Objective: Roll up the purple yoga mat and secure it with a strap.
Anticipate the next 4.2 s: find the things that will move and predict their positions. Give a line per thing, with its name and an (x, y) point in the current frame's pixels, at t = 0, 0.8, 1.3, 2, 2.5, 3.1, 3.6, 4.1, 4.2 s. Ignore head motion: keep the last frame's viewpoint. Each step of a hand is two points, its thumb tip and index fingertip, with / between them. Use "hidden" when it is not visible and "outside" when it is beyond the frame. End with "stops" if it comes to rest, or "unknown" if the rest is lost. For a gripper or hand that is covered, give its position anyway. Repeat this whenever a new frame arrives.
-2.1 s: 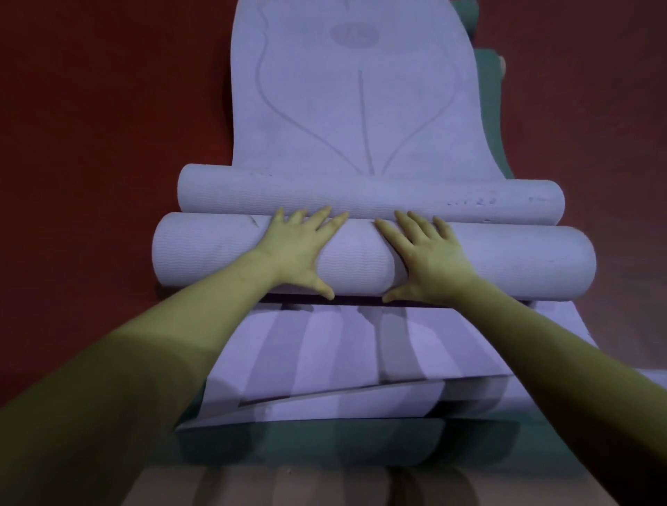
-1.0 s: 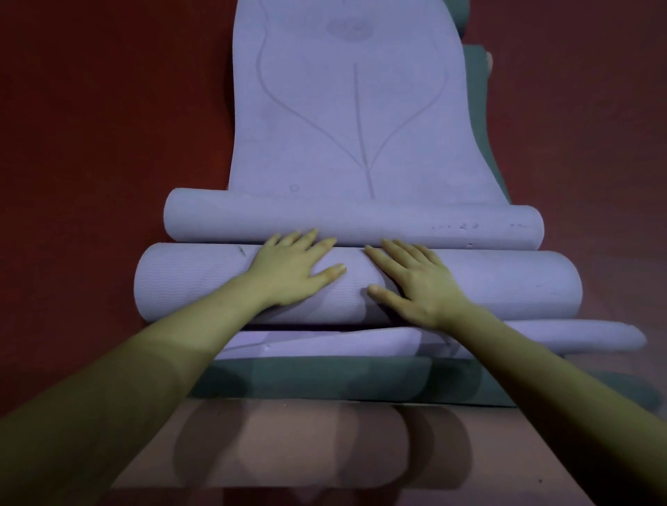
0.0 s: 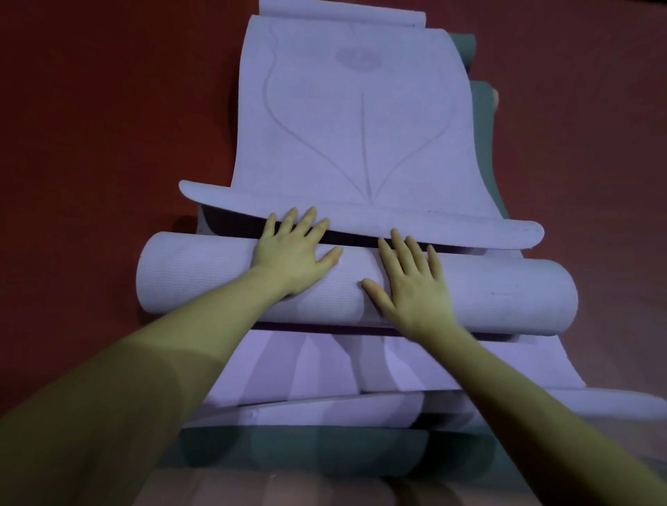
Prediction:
ribbed purple yoga mat: (354, 282) (355, 264) (366, 292) (367, 290) (366, 267) (367, 259) (361, 311) (363, 280) (366, 275)
left hand: (337, 249)/(325, 218) (319, 303)/(342, 220) (320, 325)/(343, 246) (324, 293)/(318, 258) (350, 293)/(351, 233) (335, 289)/(352, 212) (334, 344)/(352, 259) (375, 287)/(356, 227) (379, 306)/(378, 227)
right hand: (363, 278)/(381, 249) (375, 310)/(378, 230) (384, 340)/(388, 264) (389, 288)/(396, 261) (392, 267)/(404, 239) (400, 311)/(412, 238) (401, 357)/(410, 278) (414, 296)/(435, 256) (418, 309)/(434, 246)

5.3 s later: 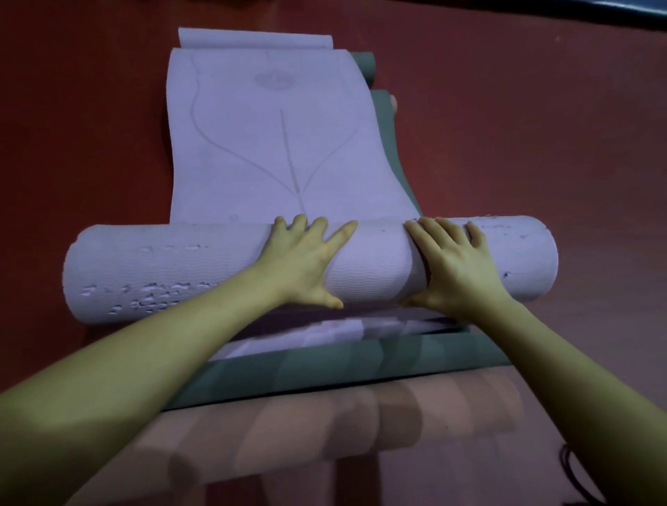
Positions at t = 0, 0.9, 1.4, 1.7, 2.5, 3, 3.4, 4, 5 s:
ribbed purple yoga mat: (333, 265) (322, 344) (334, 331) (333, 324) (344, 253) outside outside hidden hidden
black elastic loop strap: hidden (630, 439) (630, 439) (612, 422) (654, 176) hidden hidden hidden hidden
left hand: (344, 300)/(354, 213) (438, 351)/(437, 307) (513, 349)/(515, 308) (500, 386)/(516, 308) (542, 232)/(509, 69) unknown
right hand: (409, 315)/(415, 231) (477, 367)/(480, 336) (559, 415)/(571, 405) (554, 405)/(562, 398) (623, 208)/(600, 171) unknown

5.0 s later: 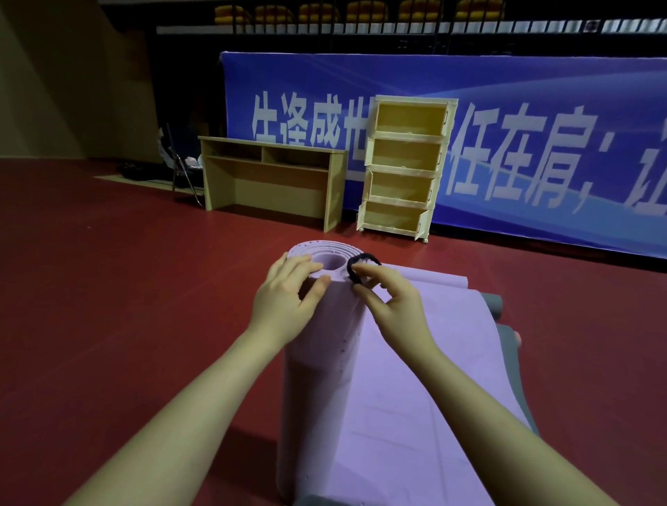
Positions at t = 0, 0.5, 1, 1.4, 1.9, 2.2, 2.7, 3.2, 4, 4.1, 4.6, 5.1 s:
ribbed purple yoga mat: (320, 370) (318, 369) (315, 367) (319, 366) (330, 367) (341, 366) (343, 368) (325, 364) (325, 364) (325, 364) (325, 364) (299, 347)
black elastic loop strap: (362, 266) (357, 275) (352, 279) (349, 287) (364, 284) (371, 288) (357, 289) (338, 299) (324, 326) (327, 334) (325, 370) (303, 380)
left hand: (322, 275)/(318, 270) (324, 271)/(319, 268) (328, 246)/(314, 271) (332, 252)/(324, 258) (351, 257)/(344, 261) (340, 254)/(342, 257) (303, 251)/(306, 255) (282, 244)/(284, 251) (261, 289)/(263, 292) (265, 294)/(266, 300) (275, 332)/(276, 338) (261, 355)/(258, 355)
right hand: (358, 286)/(353, 268) (347, 252)/(346, 244) (326, 272)/(370, 237) (329, 288)/(357, 253) (349, 285)/(369, 248) (395, 263)/(389, 247) (400, 276)/(392, 276) (392, 260)/(388, 263) (387, 299)/(388, 300) (392, 305)/(394, 306) (377, 353)/(375, 355) (341, 359)/(341, 362)

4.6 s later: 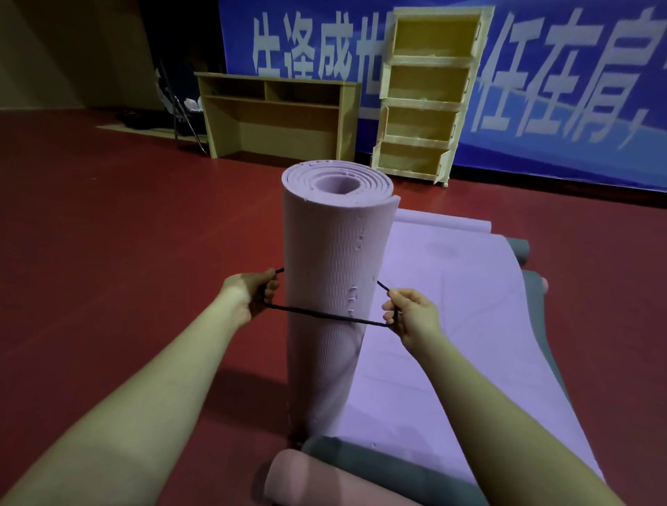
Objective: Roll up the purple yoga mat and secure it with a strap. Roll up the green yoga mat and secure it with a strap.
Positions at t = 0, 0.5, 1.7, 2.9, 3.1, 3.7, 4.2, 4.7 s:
ribbed purple yoga mat: (330, 303) (298, 288) (318, 262) (153, 364) (162, 391) (149, 421) (373, 364) (373, 364)
black elastic loop strap: (329, 314) (309, 332) (324, 277) (219, 324) (229, 344) (228, 366) (206, 374) (206, 374)
left hand: (274, 274)/(274, 279) (262, 299)/(258, 299) (332, 291)/(290, 251) (211, 356)/(175, 305) (219, 368)/(190, 326) (208, 369)/(193, 343) (287, 310)/(280, 295) (419, 348)/(416, 326)
right hand: (391, 297)/(389, 298) (351, 303)/(351, 306) (382, 264)/(350, 268) (221, 330)/(223, 309) (226, 349)/(224, 329) (236, 354)/(231, 340) (328, 308)/(325, 291) (458, 363)/(450, 350)

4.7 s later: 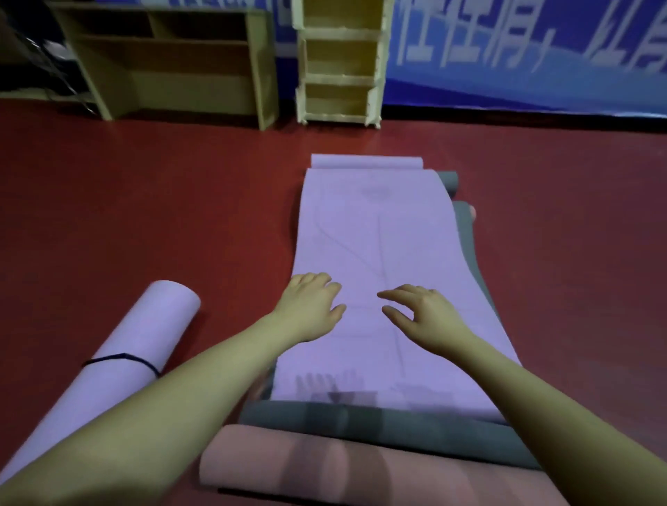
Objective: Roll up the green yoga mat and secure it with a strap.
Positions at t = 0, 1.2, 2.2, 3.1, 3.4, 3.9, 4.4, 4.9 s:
purple yoga mat with alignment lines: (382, 276) (383, 300) (379, 310) (380, 315) stops
left hand: (344, 298)/(339, 274) (386, 386)/(381, 378) (361, 414)/(358, 385) (356, 421)/(353, 394) (355, 424)/(353, 407) (355, 411)/(354, 392) (357, 412)/(356, 394) (358, 408)/(346, 397)
right hand: (384, 306)/(377, 294) (423, 421)/(425, 394) (416, 421)/(418, 395) (425, 427)/(433, 413) (429, 427)/(437, 419) (425, 417)/(431, 408) (422, 409)/(424, 395) (416, 407)/(424, 398)

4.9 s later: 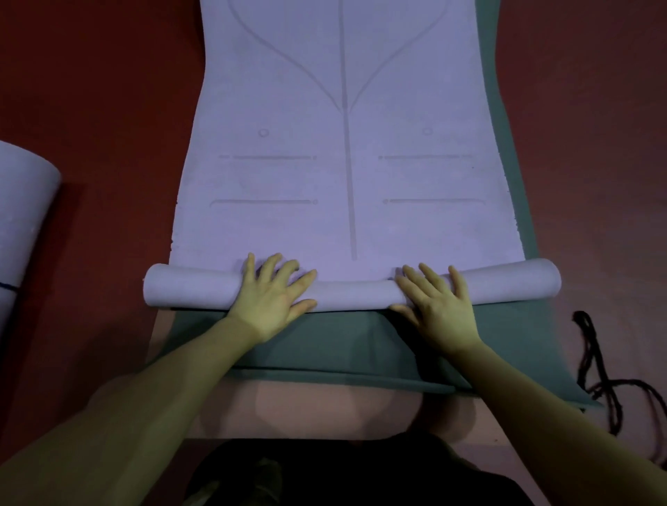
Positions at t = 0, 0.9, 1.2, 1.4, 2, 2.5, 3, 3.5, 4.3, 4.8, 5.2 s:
purple yoga mat with alignment lines: (349, 167) (347, 143) (347, 140) (347, 136) (347, 125) (345, 119) (345, 117) (347, 181) (347, 180) (345, 166) (344, 151)
left hand: (315, 300)/(302, 284) (315, 271)/(316, 247) (335, 276)/(333, 246) (337, 265)/(336, 226) (339, 242)/(333, 203) (333, 225)/(333, 183) (332, 230)/(330, 196) (334, 319)/(336, 275) (333, 289)/(335, 259) (329, 261)/(324, 235) (331, 226)/(321, 210)
right hand: (394, 294)/(405, 277) (382, 283)/(380, 255) (377, 254)/(378, 239) (384, 259)/(385, 238) (370, 233)/(377, 210) (376, 243)/(378, 196) (376, 231)/(384, 201) (382, 312)/(389, 274) (377, 267)/(383, 249) (369, 247)/(372, 224) (380, 258)/(376, 226)

